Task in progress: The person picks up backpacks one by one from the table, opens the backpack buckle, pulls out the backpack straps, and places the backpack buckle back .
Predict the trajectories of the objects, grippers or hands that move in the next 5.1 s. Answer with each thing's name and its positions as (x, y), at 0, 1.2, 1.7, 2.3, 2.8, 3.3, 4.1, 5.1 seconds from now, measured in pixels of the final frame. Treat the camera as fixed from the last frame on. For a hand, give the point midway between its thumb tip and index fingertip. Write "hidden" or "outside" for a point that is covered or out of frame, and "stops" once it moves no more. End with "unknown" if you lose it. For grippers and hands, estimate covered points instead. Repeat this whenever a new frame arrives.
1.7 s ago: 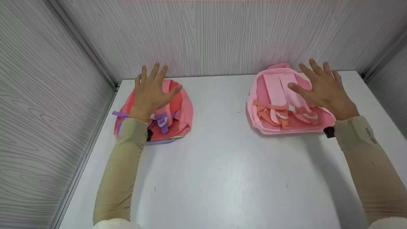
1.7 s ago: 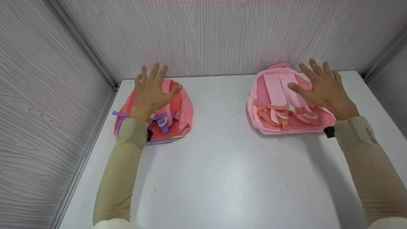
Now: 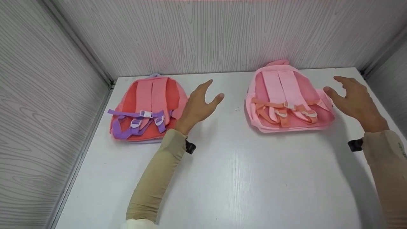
pink backpack with orange straps: (286, 99) (286, 99) (286, 100) (285, 100) (281, 101) (274, 103) (263, 108) (242, 114)

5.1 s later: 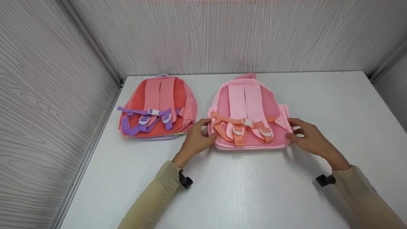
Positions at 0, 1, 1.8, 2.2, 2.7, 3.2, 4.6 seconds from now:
pink backpack with orange straps: (247, 114) (238, 116) stops
left hand: (213, 125) (198, 124) (216, 118) (224, 118) (231, 119) stops
right hand: (281, 124) (276, 123) (256, 117) (248, 119) (239, 123) (236, 124) (235, 122)

